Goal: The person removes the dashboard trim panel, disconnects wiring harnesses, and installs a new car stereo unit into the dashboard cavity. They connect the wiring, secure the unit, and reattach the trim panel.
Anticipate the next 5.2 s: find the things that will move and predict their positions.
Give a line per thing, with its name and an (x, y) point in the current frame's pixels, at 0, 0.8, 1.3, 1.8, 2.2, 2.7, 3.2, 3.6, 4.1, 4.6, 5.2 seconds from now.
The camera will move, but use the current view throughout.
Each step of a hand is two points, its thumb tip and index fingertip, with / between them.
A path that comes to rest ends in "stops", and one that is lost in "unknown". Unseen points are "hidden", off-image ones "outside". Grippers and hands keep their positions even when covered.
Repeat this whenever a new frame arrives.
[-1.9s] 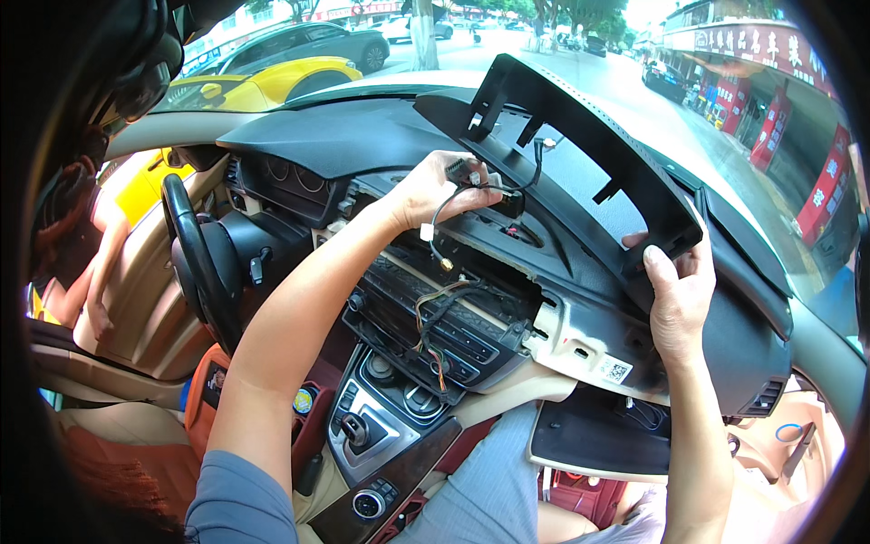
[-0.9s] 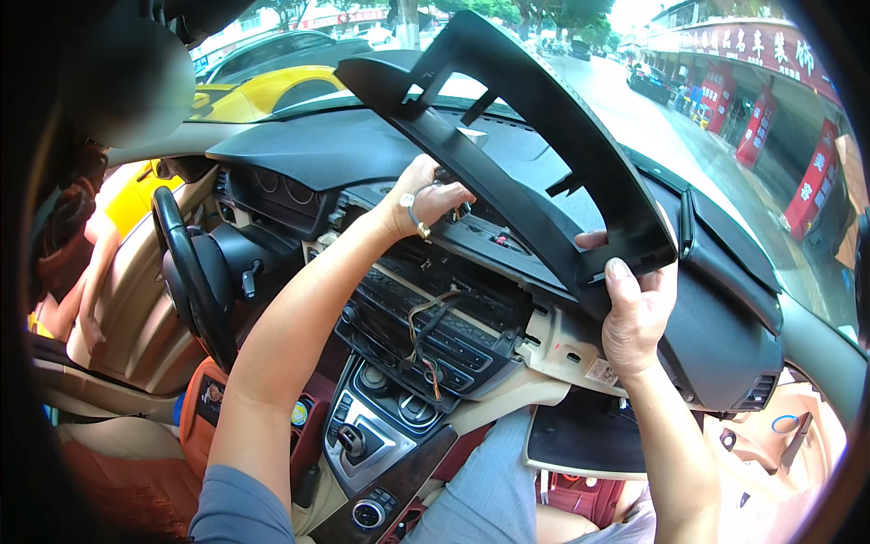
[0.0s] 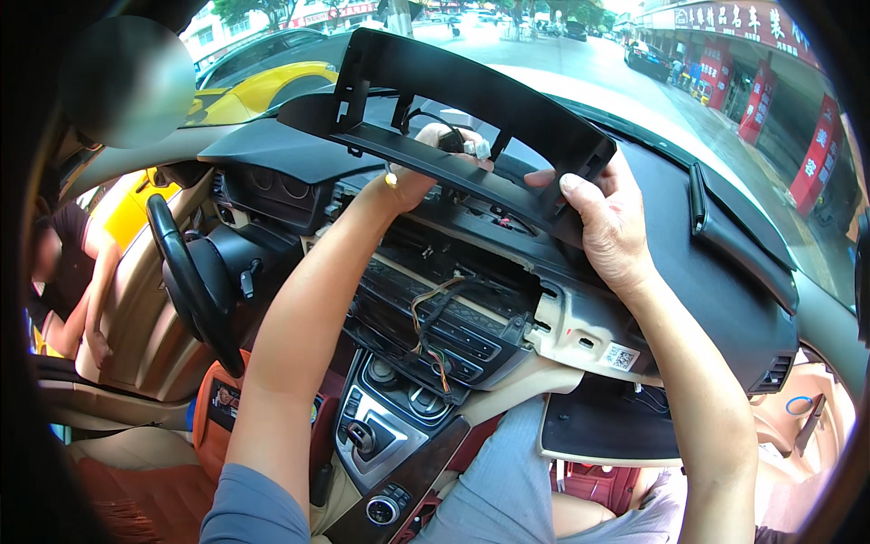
black plastic screen housing: (462, 122) (476, 101) (485, 98) (492, 100) (470, 120) (470, 136) (460, 125) (454, 129) (461, 121) (463, 118) (463, 114)
bundle of cables with connectors: (455, 143) (465, 125) (476, 116) (483, 113) (461, 142) (457, 145) (450, 132) (443, 139) (446, 128) (451, 128) (455, 128)
left hand: (483, 164)/(482, 160) (497, 145)/(500, 166) (507, 141)/(511, 160) (500, 160)/(523, 127) (492, 167)/(493, 127) (466, 165)/(467, 158) (470, 147)/(467, 160) (471, 154)/(464, 153) (446, 148)/(446, 145) (449, 145)/(452, 147) (448, 147)/(451, 151)
right hand: (560, 178)/(563, 130) (584, 191)/(612, 119) (590, 193)/(621, 120) (579, 175)/(615, 117) (555, 182)/(577, 126) (544, 184)/(568, 129) (540, 166)/(560, 119) (533, 166)/(550, 126) (535, 160)/(556, 126) (538, 156)/(559, 134) (544, 152)/(556, 145)

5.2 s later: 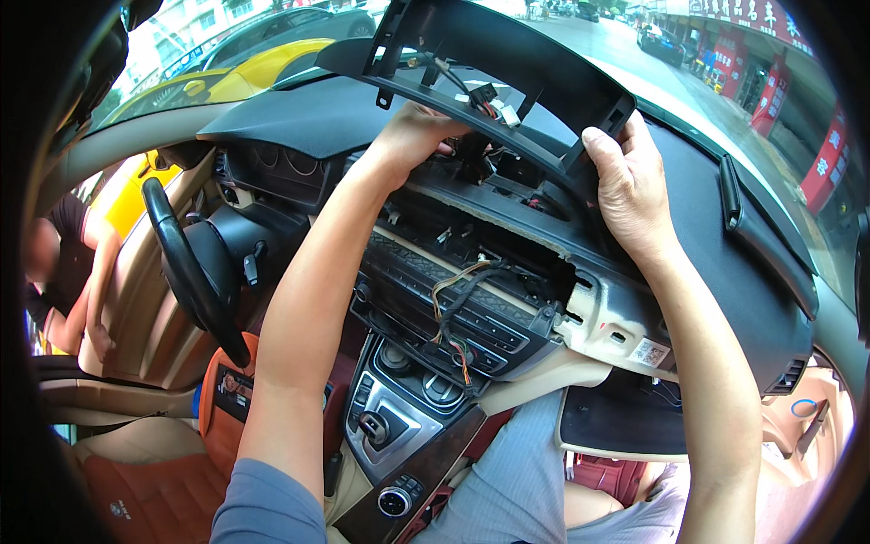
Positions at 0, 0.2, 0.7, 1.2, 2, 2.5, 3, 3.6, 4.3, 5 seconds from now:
black plastic screen housing: (492, 84) (483, 91) (486, 114) (490, 128) (499, 121) (498, 122) (496, 129) (495, 128) (495, 132) (494, 136)
bundle of cables with connectors: (484, 99) (480, 107) (493, 127) stops
left hand: (471, 120)/(473, 125) (467, 115)/(476, 121) (433, 186)/(436, 164) (390, 116)/(389, 93) (400, 119)/(402, 97) (395, 125)/(398, 111) (393, 131)/(391, 119) (394, 130)/(394, 118) (394, 132)/(393, 122) (396, 136)/(394, 129)
right hand: (583, 131)/(591, 124) (571, 140)/(587, 116) (571, 158)/(595, 103) (551, 133)/(572, 92) (579, 150)/(608, 98) (570, 166)/(599, 114) (568, 172)/(596, 116) (569, 168)/(587, 96) (562, 156)/(582, 100) (568, 161)/(573, 118)

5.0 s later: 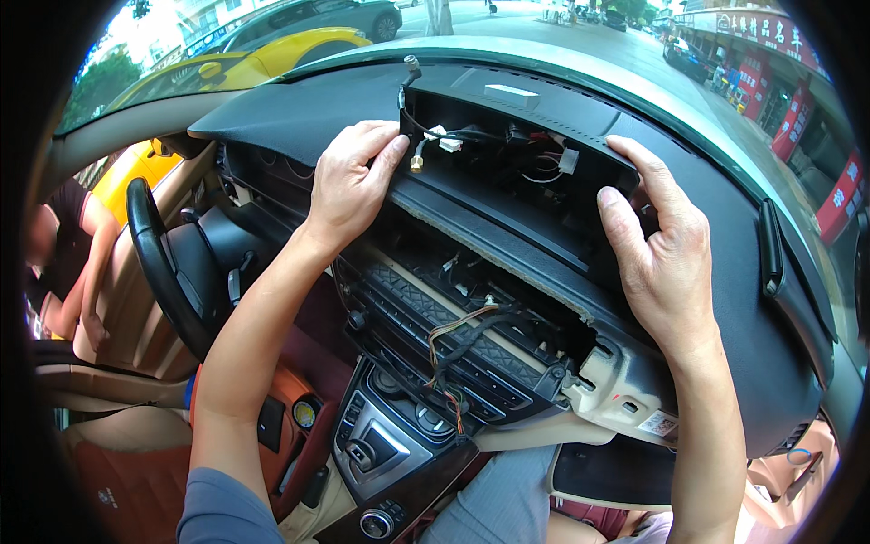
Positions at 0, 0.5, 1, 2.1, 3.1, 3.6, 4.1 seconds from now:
black plastic screen housing: (517, 156) (517, 153) (558, 129) (559, 110) (565, 104) (584, 83) (551, 125)
left hand: (402, 145)/(400, 136) (404, 141)/(403, 128) (400, 122)/(415, 104) (417, 88)/(422, 79) (435, 88)/(432, 80) unknown
right hand: (604, 200)/(614, 146) (610, 198)/(618, 150) (688, 153)/(692, 127) (718, 177)/(720, 141) (699, 160)/(731, 126) (665, 134)/(689, 110) (650, 146)/(656, 126)

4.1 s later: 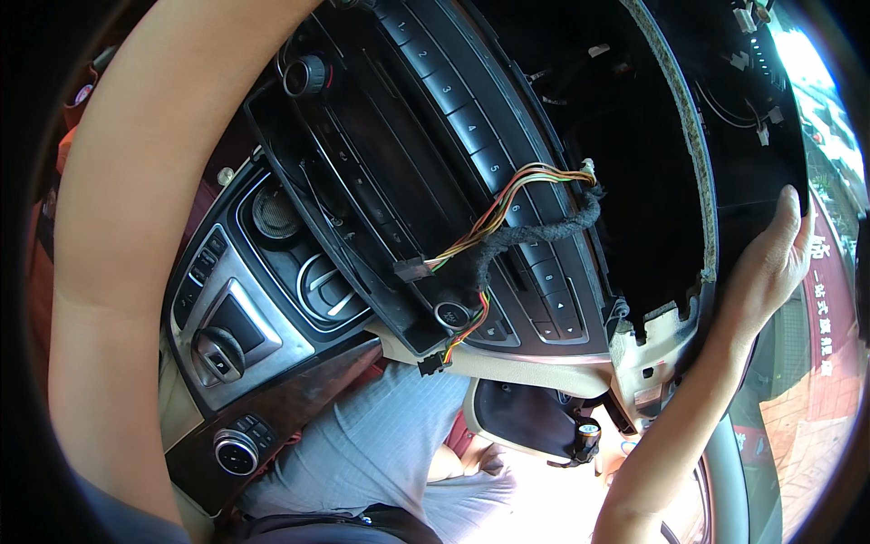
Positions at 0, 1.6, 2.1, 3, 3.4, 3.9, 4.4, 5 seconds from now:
black plastic screen housing: (754, 95) (727, 72) hidden hidden hidden hidden hidden hidden
black and beige glove box lid: (527, 419) (527, 419) (527, 419) (527, 419) (527, 419) (527, 419) (527, 419) (548, 409)
left hand: outside outside (486, 524)/(535, 501) (393, 498)/(394, 489) (325, 494)/(326, 486) (322, 515)/(328, 511) (483, 417)/(484, 393) (492, 408)/(481, 394)
right hand: (787, 188)/(780, 173) (774, 180)/(775, 154) (554, 500)/(557, 491) (442, 428)/(442, 419) (508, 427)/(504, 421) (521, 438)/(527, 427) (551, 437)/(537, 428) (398, 349)/(396, 343)

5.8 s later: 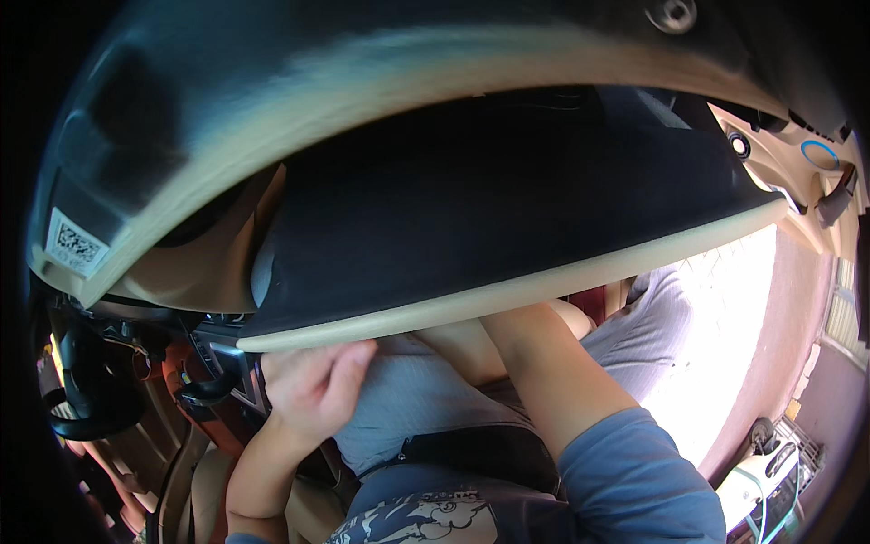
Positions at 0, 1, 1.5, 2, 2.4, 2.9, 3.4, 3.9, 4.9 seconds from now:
LED headlamp with strap: hidden hidden (585, 140) (253, 479) hidden (52, 305) (57, 325) (57, 336) (67, 225)
black and beige glove box lid: (503, 224) (502, 160) stops
small black screw: hidden hidden hidden hidden hidden hidden (281, 407) (145, 386) (166, 370)
left hand: (366, 348)/(363, 337) (527, 35)/(525, 4) (542, 161)/(557, 99) (265, 495)/(231, 418) (76, 347)/(48, 310) unknown
right hand: (460, 250)/(462, 245) (480, 296)/(469, 290) (515, 251)/(507, 249) (514, 263)/(509, 269) (524, 264)/(517, 270) (479, 318)/(470, 314) (283, 419)/(284, 396) (134, 396)/(156, 374) (166, 382)/(178, 363)

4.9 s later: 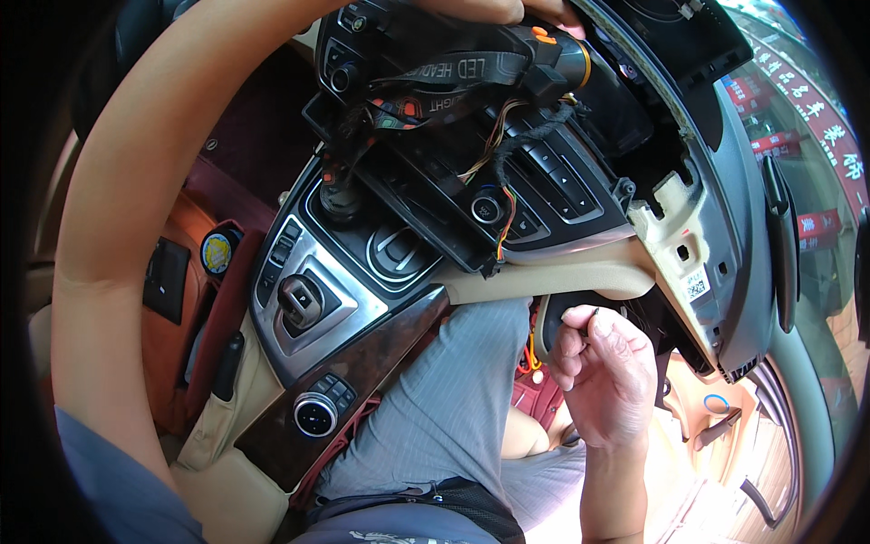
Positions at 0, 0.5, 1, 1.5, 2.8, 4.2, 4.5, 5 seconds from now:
small black screw: (594, 314) (606, 310) (600, 309) (616, 305) hidden hidden (616, 429) (588, 427)
small metal driver tool: hidden hidden hidden hidden hidden (537, 428) (602, 438) (586, 438)
left hand: (513, 16)/(524, 20) (523, 27)/(532, 40) (510, 25)/(514, 38) (537, 36)/(534, 43) (507, 452)/(508, 447) (546, 413)/(546, 388) (563, 452)/(616, 413) (539, 455)/(577, 423)
right hand: (603, 323)/(569, 311) (615, 318)/(581, 307) (609, 318)/(576, 309) (621, 314)/(591, 299) (518, 379)/(512, 380) (521, 457)/(521, 447) (587, 433)/(573, 428) (606, 413)/(591, 407)

